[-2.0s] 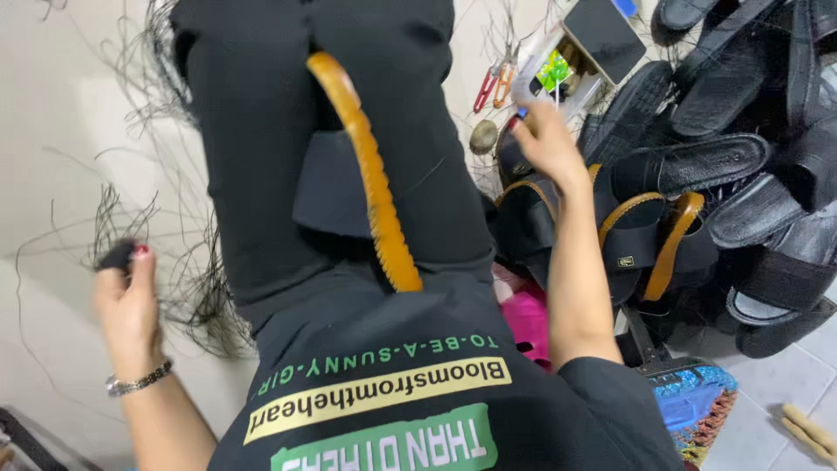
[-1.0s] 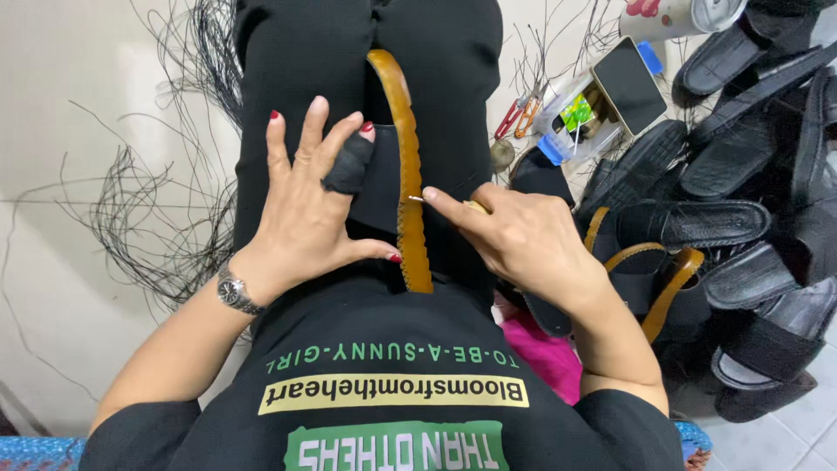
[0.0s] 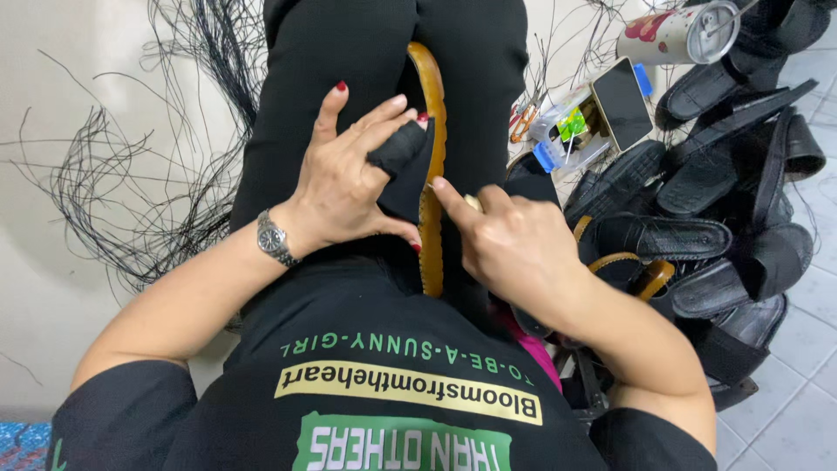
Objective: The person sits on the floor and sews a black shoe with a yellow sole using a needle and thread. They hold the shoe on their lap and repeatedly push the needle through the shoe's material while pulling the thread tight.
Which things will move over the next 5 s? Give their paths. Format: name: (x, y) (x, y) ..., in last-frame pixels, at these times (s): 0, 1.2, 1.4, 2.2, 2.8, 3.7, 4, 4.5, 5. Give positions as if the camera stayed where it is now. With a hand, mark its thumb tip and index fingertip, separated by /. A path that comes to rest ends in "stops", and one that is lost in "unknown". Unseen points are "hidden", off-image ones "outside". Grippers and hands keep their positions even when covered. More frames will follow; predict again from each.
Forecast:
wooden-handled sewing awl: (468, 201) (462, 211) (523, 254) (567, 243) (562, 217) (500, 228) (511, 201) (492, 203) (502, 197)
black sewing thread: hidden hidden hidden hidden (484, 210) (457, 211) (453, 199) hidden hidden
left hand: (434, 255)/(415, 128) (309, 259)/(322, 233) (385, 272)/(391, 249) (345, 222)/(341, 210) (321, 214)/(313, 192) (356, 285)/(355, 278) (353, 237)/(315, 237) (203, 150)/(167, 200) (424, 255)/(420, 116)
right hand: (475, 227)/(440, 182) (469, 212)/(458, 201) (400, 282)/(386, 259) (604, 281)/(569, 228) (539, 208)/(531, 209) (461, 201)/(462, 211) (459, 189)/(466, 197) (487, 211)/(468, 170) (512, 214)/(457, 176)

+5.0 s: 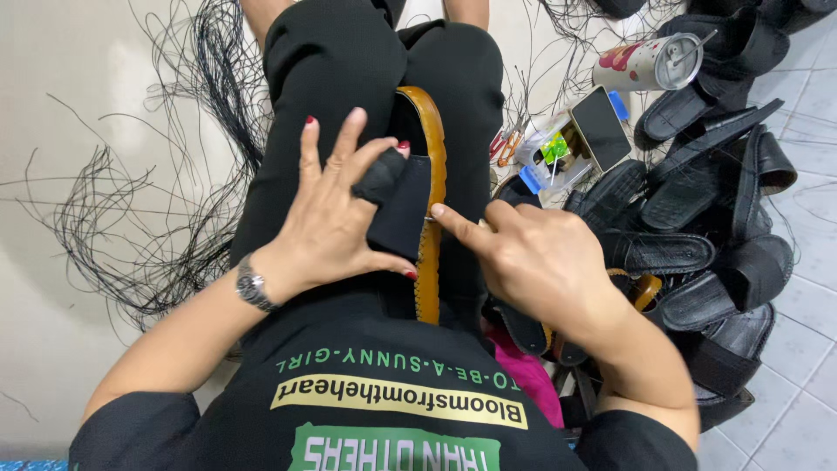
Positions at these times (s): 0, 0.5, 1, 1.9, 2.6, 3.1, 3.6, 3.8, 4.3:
wooden-handled sewing awl: (479, 225) (459, 225) (453, 225) (440, 225) (498, 259) (464, 244) (734, 251) (496, 247) (467, 244)
black sewing thread: hidden hidden hidden hidden (452, 223) (442, 229) (470, 224) (443, 233) (421, 230)
left hand: (412, 279)/(404, 154) (434, 271)/(382, 216) (320, 315)/(353, 283) (380, 252)/(359, 256) (303, 248)/(289, 231) (309, 249)/(296, 232) (313, 265)/(300, 269) (338, 308)/(354, 284) (348, 309)/(316, 332)
right hand: (490, 240)/(439, 207) (470, 244)/(445, 202) (472, 241)/(457, 237) (485, 234)/(476, 238) (464, 259)/(467, 230) (472, 226)/(455, 208) (705, 234)/(709, 219) (462, 238)/(462, 211) (431, 227)/(432, 237)

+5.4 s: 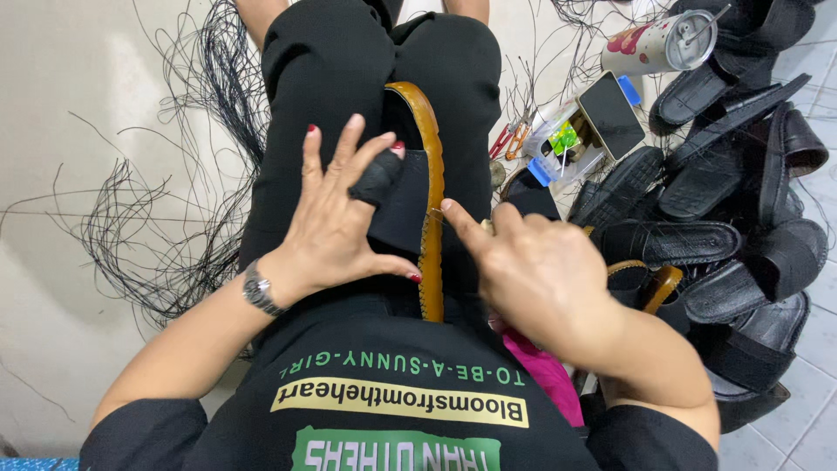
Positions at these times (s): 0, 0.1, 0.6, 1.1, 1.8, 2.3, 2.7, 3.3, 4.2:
black sandal with yellow sole: (412, 201) (416, 204) (404, 200) (401, 195) (403, 208) (402, 201) (404, 203) (397, 208) (393, 204)
wooden-handled sewing awl: (484, 226) (479, 228) (449, 204) (458, 216) (472, 235) (475, 218) (463, 222) (443, 206) (436, 210)
left hand: (419, 282)/(397, 152) (428, 281)/(387, 193) (413, 258)/(373, 157) (404, 308)/(368, 240) (425, 248)/(391, 163) (407, 268)/(388, 145) (410, 269)/(396, 156) (404, 256)/(370, 169) (383, 247)/(381, 251)
right hand: (492, 254)/(450, 204) (488, 258)/(449, 202) (454, 217)/(439, 191) (471, 181)/(462, 172) (525, 276)/(489, 230) (481, 230)/(439, 202) (474, 245)/(434, 200) (443, 217)/(422, 200) (452, 218)/(451, 221)

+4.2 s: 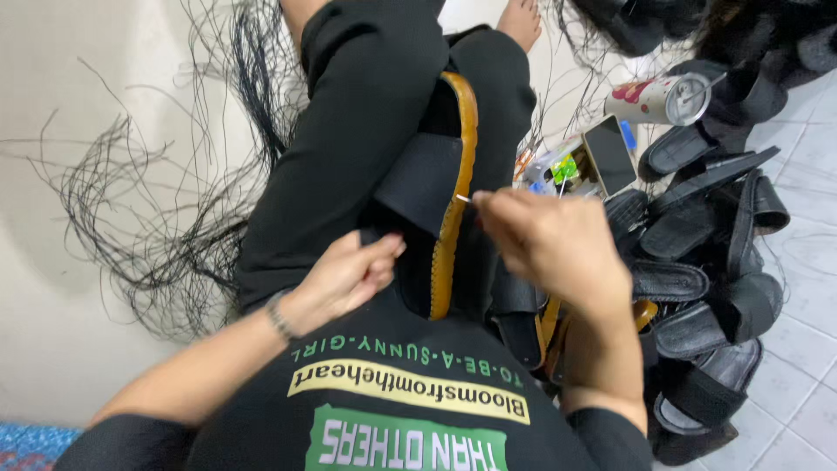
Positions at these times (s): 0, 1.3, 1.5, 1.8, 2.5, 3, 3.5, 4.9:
wooden-handled sewing awl: (476, 203) (509, 221) (524, 223) (547, 227) (502, 221) (505, 202) hidden (545, 228)
black sewing thread: hidden (466, 197) (491, 211) (477, 200) hidden hidden hidden (482, 206)
left hand: (403, 237)/(401, 240) (256, 205)/(244, 183) (119, 211)/(94, 190) (346, 241)/(339, 232) (376, 289)/(342, 308) (372, 220)/(325, 84) (452, 244)/(438, 154) (317, 215)/(307, 195)
right hand: (491, 212)/(488, 215) (519, 209)/(524, 201) (787, 223)/(776, 224) (540, 212)/(546, 170) (462, 204)/(466, 211) (497, 209)/(466, 182) (481, 212)/(462, 184) (530, 239)/(531, 213)

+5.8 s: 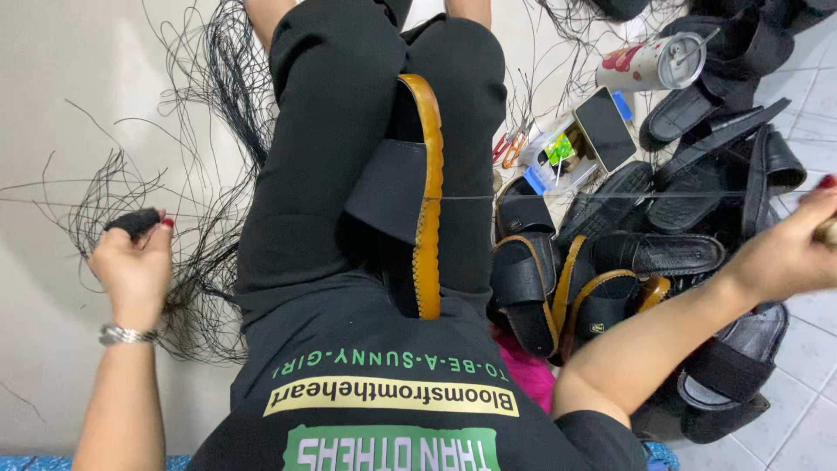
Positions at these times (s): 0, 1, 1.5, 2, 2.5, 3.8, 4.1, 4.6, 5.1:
wooden-handled sewing awl: (827, 232) (476, 213) (484, 198) (483, 212) hidden (500, 215) (443, 194) (534, 213) (489, 210)
left hand: (175, 227)/(170, 214) (357, 285)/(336, 310) (317, 210)/(249, 100) (425, 264)/(410, 142) (429, 259)/(385, 176) (375, 262)/(375, 254) (389, 240)/(383, 235) (372, 238)/(359, 248) (326, 228)/(234, 121)
right hand: (818, 182)/(790, 191) (435, 200)/(439, 207) (477, 207)/(445, 180) (490, 237)/(451, 186) (455, 214)/(430, 175) (380, 252)/(376, 244) (456, 207)/(457, 199) (543, 239)/(516, 201) (491, 223)/(449, 190)

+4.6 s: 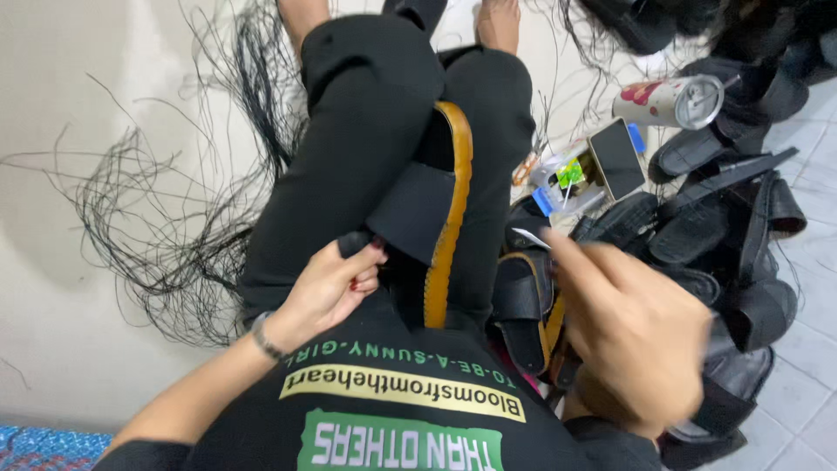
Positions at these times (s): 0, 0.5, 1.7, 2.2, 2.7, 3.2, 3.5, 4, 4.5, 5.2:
wooden-handled sewing awl: (547, 247) (502, 238) (487, 211) (510, 242) (465, 210) (517, 262) (535, 271) (714, 248) (502, 249) (548, 227)
black sewing thread: hidden hidden (335, 243) (384, 274) (432, 254) (476, 235) (468, 237) (483, 210) (468, 225) (474, 215)
left hand: (381, 251)/(368, 260) (340, 239)/(263, 130) (274, 269)/(238, 311) (374, 299)/(386, 284) (409, 243)/(401, 234) (304, 236)/(294, 218) (319, 237)/(313, 219) (164, 222)/(164, 211) (359, 295)/(360, 279) (319, 279)/(288, 300)
right hand: (552, 272)/(529, 233) (501, 249)/(464, 214) (482, 210)/(480, 207) (387, 294)/(379, 280) (473, 219)/(480, 213) (508, 282)/(516, 266) (490, 279)/(489, 282) (719, 214)/(701, 209) (465, 230)/(468, 225) (506, 221)/(510, 213)

